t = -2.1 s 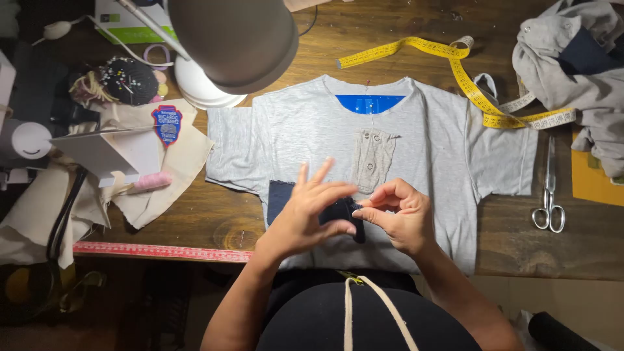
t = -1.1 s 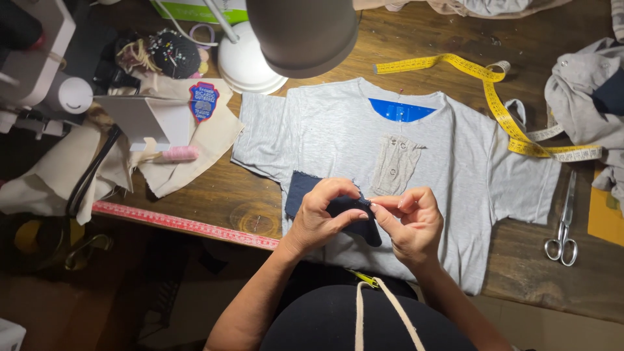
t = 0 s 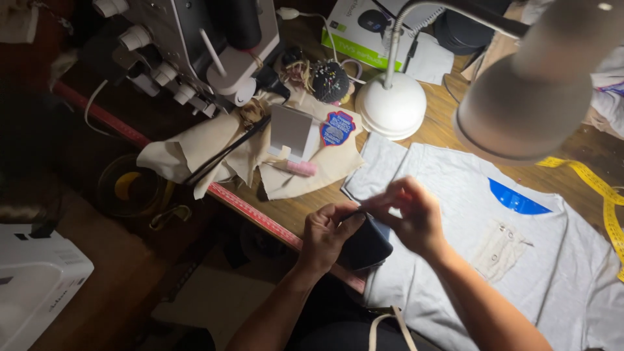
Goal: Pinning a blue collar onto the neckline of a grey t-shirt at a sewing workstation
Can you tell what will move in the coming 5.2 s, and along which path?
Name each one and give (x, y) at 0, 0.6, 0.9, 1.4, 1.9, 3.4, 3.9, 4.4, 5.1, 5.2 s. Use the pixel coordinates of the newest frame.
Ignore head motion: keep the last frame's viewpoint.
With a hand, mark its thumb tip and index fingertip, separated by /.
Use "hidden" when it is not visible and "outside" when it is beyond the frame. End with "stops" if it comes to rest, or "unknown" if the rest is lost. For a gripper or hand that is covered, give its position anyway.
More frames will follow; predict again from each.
navy blue collar strip: (366, 242) (353, 226) (353, 226) (358, 236) (363, 243) (378, 250) (382, 253) (393, 253) stops
sewing pin: hidden hidden hidden (381, 205) (387, 211) (389, 221) (395, 223) (406, 222) stops
left hand: (362, 217)/(359, 210) (349, 201)/(347, 201) (349, 202)/(347, 202) (374, 216)/(374, 210) (384, 229)/(383, 219) (382, 231)/(384, 226) (390, 230)/(390, 222) (408, 240)/(409, 234) (410, 242)/(416, 236) (409, 242)/(416, 236)
right hand: (365, 213)/(385, 199) (333, 76)/(333, 76) (334, 71)/(336, 71) (389, 194)/(390, 191) (388, 207)/(400, 215) (394, 219)/(390, 217) (400, 221)/(395, 223) (411, 215)/(409, 224) stops

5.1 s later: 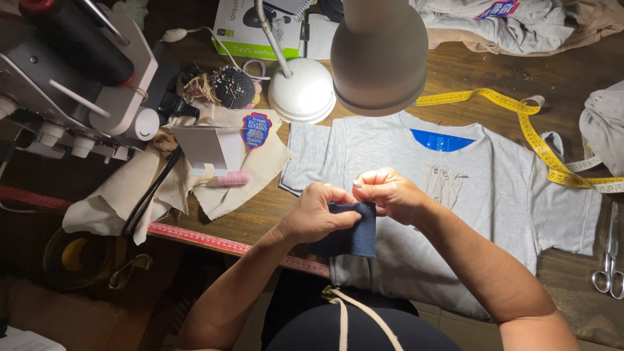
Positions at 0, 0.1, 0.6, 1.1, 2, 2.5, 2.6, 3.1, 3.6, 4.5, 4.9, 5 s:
navy blue collar strip: (349, 234) (350, 235) (349, 235) (350, 234) (350, 227) (390, 233) (385, 226) (410, 221) (419, 205) (453, 145) (445, 111) (440, 110)
sewing pin: (356, 197) (356, 198) (359, 202) (356, 200) (389, 205) (407, 207) (415, 214) (417, 201) (418, 191) (440, 157) (437, 125) (432, 125)
left hand: (356, 217)/(361, 209) (356, 217)/(361, 209) (354, 214)/(360, 211) (353, 212)/(353, 214) (355, 198)/(358, 196) (394, 216)/(395, 202) (405, 226)/(400, 179) (408, 203)/(404, 207) (396, 192)/(396, 166) (419, 121)/(417, 119) (412, 93)/(408, 93) (409, 92)/(401, 90)
right hand: (355, 187)/(359, 199) (355, 189)/(360, 199) (362, 193)/(362, 206) (361, 197)/(367, 208) (362, 202)/(358, 179) (402, 220)/(396, 214) (409, 223)/(404, 217) (418, 225)/(411, 214) (460, 216)/(462, 202) (510, 162)/(515, 149) (484, 114)/(488, 103) (477, 111)/(482, 102)

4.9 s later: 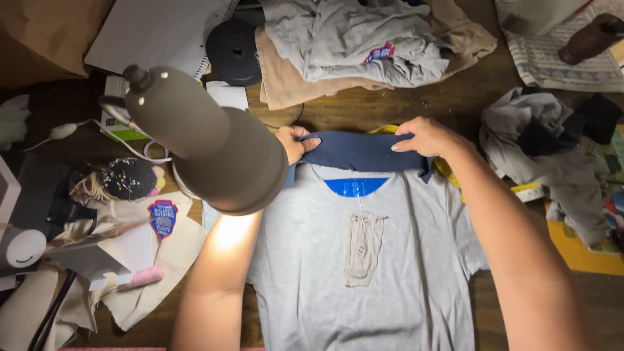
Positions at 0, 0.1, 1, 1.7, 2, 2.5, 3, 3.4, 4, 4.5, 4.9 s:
left hand: (318, 143)/(316, 143) (319, 141)/(311, 139) (345, 156)/(339, 153) (348, 158)/(347, 160) (352, 162)/(349, 165) (351, 166)/(348, 169) (352, 174)/(354, 169) (351, 173)/(350, 169) (346, 168)/(348, 165) stops
right hand: (393, 148)/(396, 135) (389, 143)/(393, 133) (358, 172)/(359, 167) (356, 174)/(362, 170) (357, 174)/(364, 172) (359, 173)/(359, 170) (359, 171)/(360, 170) (399, 160)/(395, 153) (428, 158)/(420, 157) (392, 169)/(395, 162) (394, 164)/(392, 163)

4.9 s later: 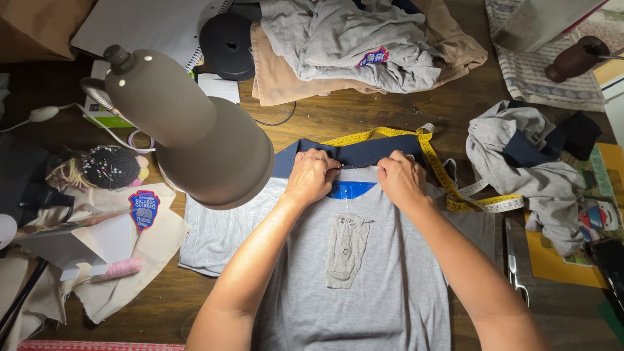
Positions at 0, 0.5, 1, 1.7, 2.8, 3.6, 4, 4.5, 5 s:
navy blue collar strip: (351, 153) (354, 152) (356, 156) (382, 155) (378, 157) (376, 164) (346, 158) stops
left hand: (336, 172)/(338, 167) (345, 181)/(348, 164) (353, 179)/(348, 169) (375, 166)/(377, 166) (370, 164)/(373, 159) (370, 164)/(375, 160) (366, 209)/(367, 197) (366, 205)/(369, 205) (369, 177)/(372, 167)
right hand: (381, 171)/(381, 169) (386, 170)/(384, 160) (384, 170)/(384, 166) (414, 182)/(406, 166) (421, 176)/(416, 167) (372, 207)/(374, 195) (379, 207)/(373, 194) (394, 168)/(397, 171) (399, 182)/(400, 172)

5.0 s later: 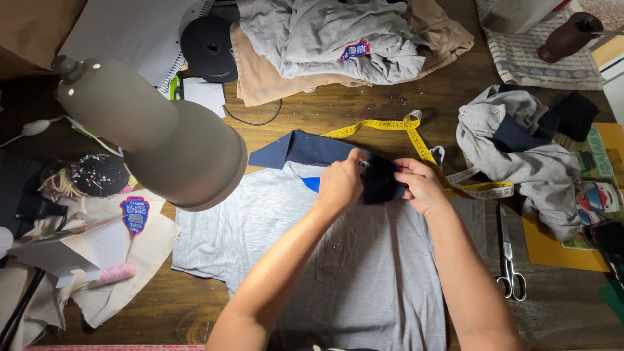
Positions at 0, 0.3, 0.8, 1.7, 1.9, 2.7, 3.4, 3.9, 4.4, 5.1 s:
navy blue collar strip: (336, 151) (369, 166) (366, 162) (364, 154) (344, 143) stops
left hand: (360, 170)/(362, 161) (363, 159)/(368, 149) (361, 152)/(368, 150) (361, 158)/(367, 143) (326, 209)/(325, 205) (339, 248)/(325, 248) (336, 246)/(325, 252) (327, 224)/(320, 210) (335, 219)/(332, 213) (330, 219)/(325, 212)
right hand: (391, 174)/(392, 164) (394, 178)/(395, 166) (389, 191)/(386, 184) (364, 199)/(359, 195) (365, 200)/(356, 191) (364, 208)/(359, 202) (358, 211)/(359, 210) (348, 219)/(347, 216) (340, 224)/(342, 219) (337, 225)/(338, 227)

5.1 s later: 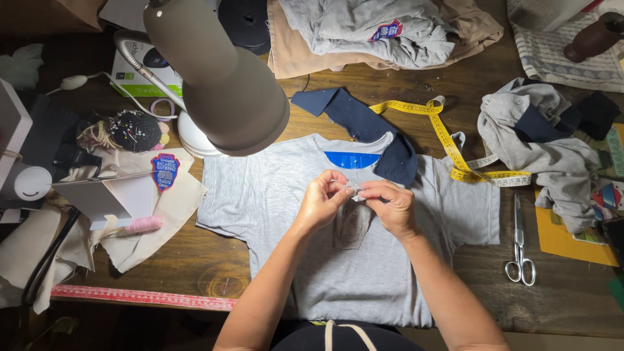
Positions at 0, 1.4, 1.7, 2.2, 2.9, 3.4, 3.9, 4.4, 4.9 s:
grey buttoned placket: (353, 216) (351, 213) (350, 214) (350, 214) (350, 215) (359, 204) (358, 202) stops
left hand: (351, 191)/(346, 184) (351, 193)/(347, 181) (351, 195)/(348, 183) (350, 195)/(347, 184) (347, 193)/(339, 187) (355, 223)/(348, 205) (353, 238)/(353, 232) (343, 233)/(352, 233) (344, 237)/(353, 235)
right hand: (359, 195)/(361, 196) (360, 193)/(360, 195) (361, 195)/(359, 198) (359, 195)/(360, 194) (354, 192)/(356, 190) (364, 186)/(362, 175) (355, 180)/(359, 174) (354, 174)/(357, 168) (353, 173)/(357, 169)

